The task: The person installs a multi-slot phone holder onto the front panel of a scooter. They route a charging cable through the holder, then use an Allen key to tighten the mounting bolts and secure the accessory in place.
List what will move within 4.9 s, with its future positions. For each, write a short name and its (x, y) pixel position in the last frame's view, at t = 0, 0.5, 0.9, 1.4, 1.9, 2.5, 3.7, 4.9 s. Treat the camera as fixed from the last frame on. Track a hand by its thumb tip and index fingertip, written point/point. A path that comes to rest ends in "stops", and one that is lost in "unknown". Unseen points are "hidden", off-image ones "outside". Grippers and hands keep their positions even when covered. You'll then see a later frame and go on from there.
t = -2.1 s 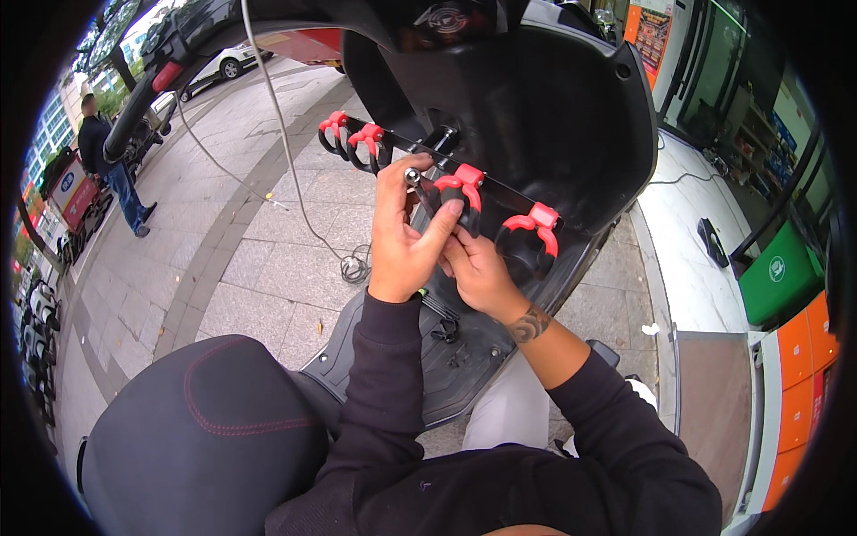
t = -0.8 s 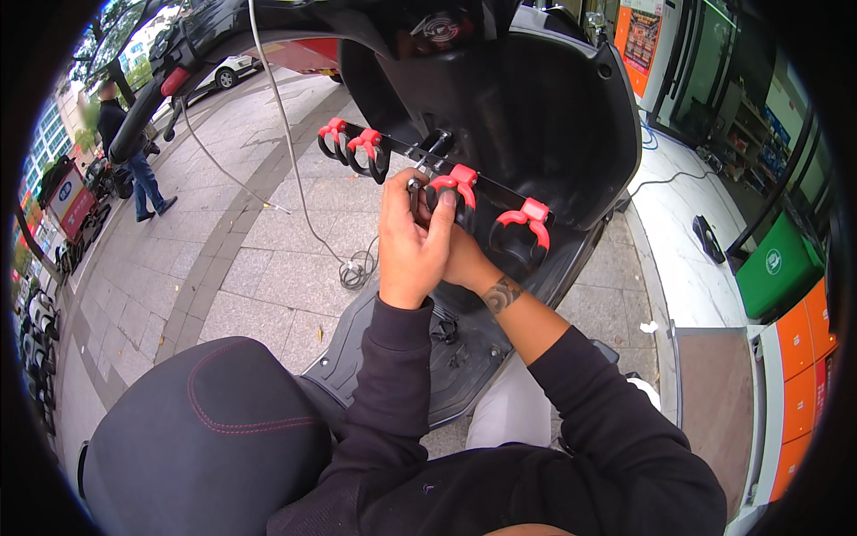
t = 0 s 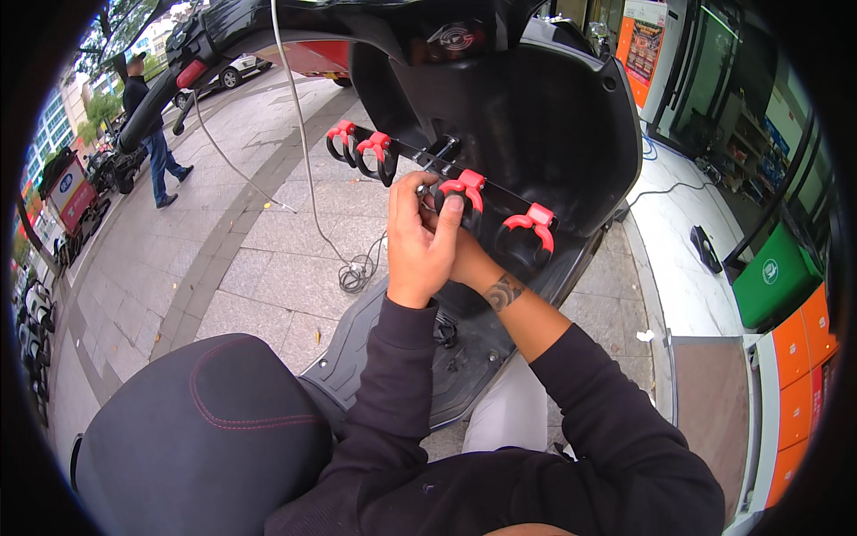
small silver ring wrench: (424, 202) (430, 206) (434, 209) (440, 212) (448, 288) (588, 340) (598, 396) (599, 387)
silver Allen key: (426, 181) (430, 173) (429, 167) (428, 157) (399, 239) hidden hidden hidden
black holder bar with four red clips: (433, 161) (433, 161) (433, 161) (433, 161) (433, 161) (433, 161) (410, 165) (386, 160)
left hand: (450, 197)/(434, 180) (426, 193)/(431, 187) (428, 188)/(427, 189) (423, 169)/(422, 174) (389, 240)/(397, 238) (404, 211)/(434, 210) (410, 143)/(423, 159) (381, 132)/(387, 142)
right hand: (412, 235)/(406, 226) (419, 240)/(415, 240) (435, 258)/(426, 268) (445, 237)/(434, 242) (462, 309)/(459, 299) (574, 340)/(558, 344) (603, 387)/(594, 391) (597, 385)/(590, 390)

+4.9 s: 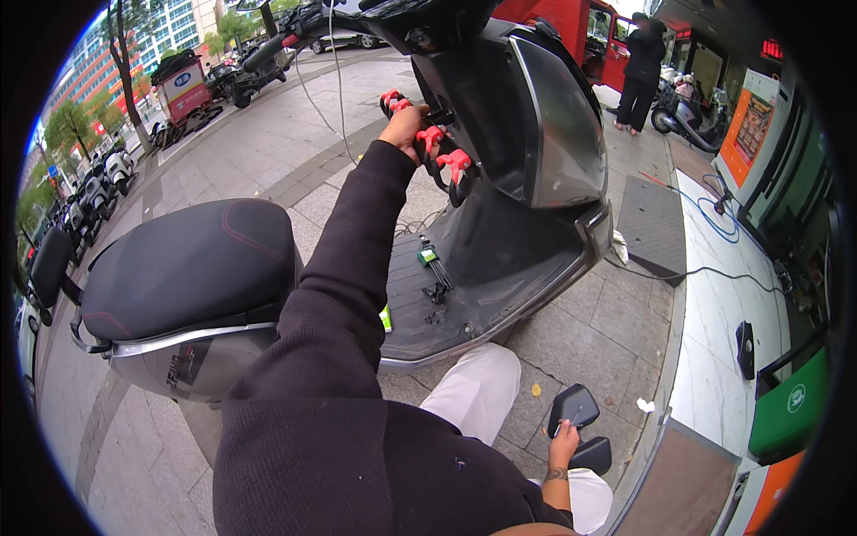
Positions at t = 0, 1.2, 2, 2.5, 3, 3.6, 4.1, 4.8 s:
small silver ring wrench: (569, 425) (568, 428) (561, 423) (573, 431) (577, 396) (565, 410) stops
black holder bar with four red clips: (420, 125) (421, 123) (421, 122) (436, 126) (443, 129) stops
left hand: (427, 106)/(433, 116) (408, 104)/(401, 96) (419, 113)/(423, 114) (437, 126)/(440, 113) (454, 147)/(445, 127) (446, 128)/(446, 128) (454, 139)/(449, 123) (451, 134)/(448, 131)
right hand: (567, 420)/(560, 424) (563, 429)/(555, 433) (555, 425)/(547, 430) (566, 431)/(562, 439) (570, 400)/(571, 412) (558, 413)/(560, 424) stops

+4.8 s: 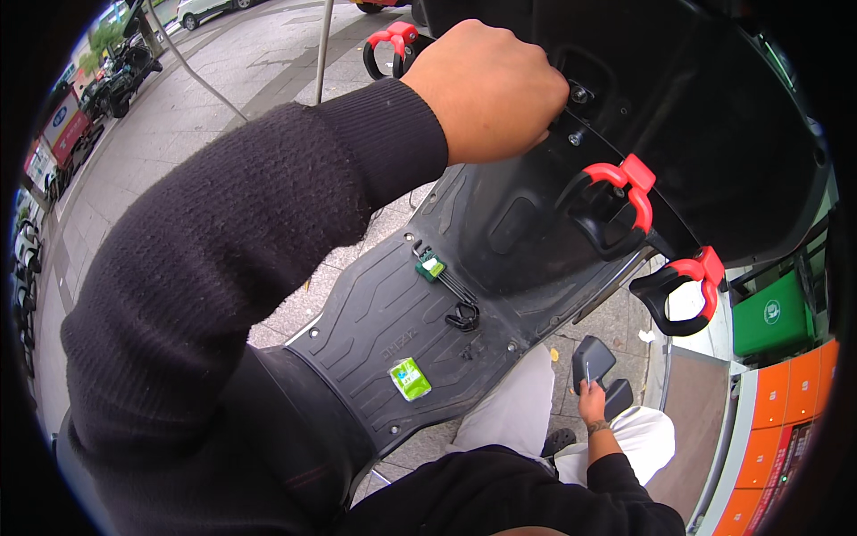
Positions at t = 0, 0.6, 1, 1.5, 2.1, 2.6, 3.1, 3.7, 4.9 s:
small silver ring wrench: (588, 374) (584, 376) (584, 376) (594, 366) (590, 375) (589, 372) (585, 376) (586, 375) (564, 243)
left hand: (524, 115)/(512, 106) (524, 102)/(513, 103) (523, 110)/(510, 103) (523, 128)/(512, 100) (527, 124)/(512, 103) (532, 131)/(514, 103) (526, 120)/(514, 94) (526, 128)/(512, 100) (544, 283)/(546, 255)
right hand: (583, 381)/(585, 390) (579, 382)/(581, 392) (579, 383)/(581, 393) (588, 372)/(586, 380) (585, 378)/(584, 387) (583, 378)/(583, 388) (580, 380)/(581, 390) (580, 381)/(581, 390) (554, 238)/(497, 281)

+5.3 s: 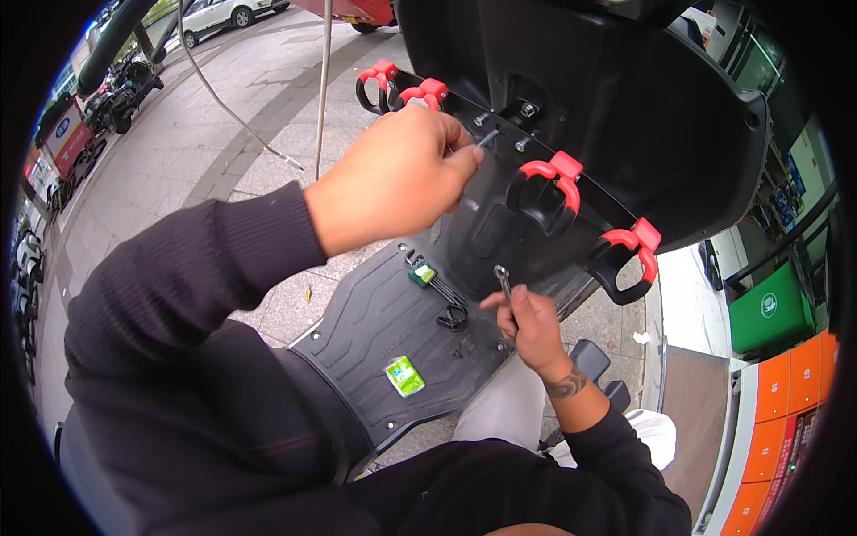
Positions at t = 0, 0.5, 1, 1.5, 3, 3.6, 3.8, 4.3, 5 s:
small silver ring wrench: (506, 289) (509, 314) (509, 320) (503, 322) (513, 247) (495, 253) (504, 260) (504, 205) (482, 185)
silver Allen key: (485, 141) (500, 140) (494, 135) (502, 126) (499, 143) (488, 155) (493, 147) (492, 166) (495, 145)
left hand: (478, 158)/(459, 181) (491, 147)/(472, 170) (501, 145)/(473, 145) (501, 141)/(479, 157) (499, 166)/(485, 148) (491, 157)/(492, 135) (487, 167)/(500, 135) (486, 162)/(514, 133) (474, 161)/(493, 121)
right hand: (519, 285)/(487, 313) (515, 314)/(494, 333) (514, 320)/(494, 338) (508, 322)/(490, 340) (511, 258)/(497, 259) (498, 265)/(485, 269) (505, 271)/(492, 276) (507, 213)/(487, 227) (485, 182)/(467, 184)

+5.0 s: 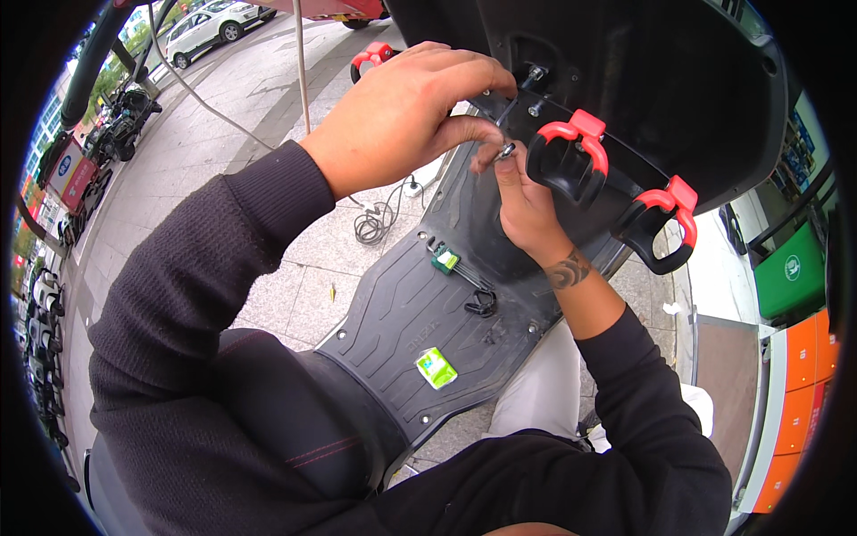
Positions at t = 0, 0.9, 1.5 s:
left hand: (486, 133)/(501, 89) (488, 133)/(493, 99) (486, 132)/(480, 117)
right hand: (500, 156)/(481, 161) (534, 154)/(465, 166) (497, 148)/(464, 124)

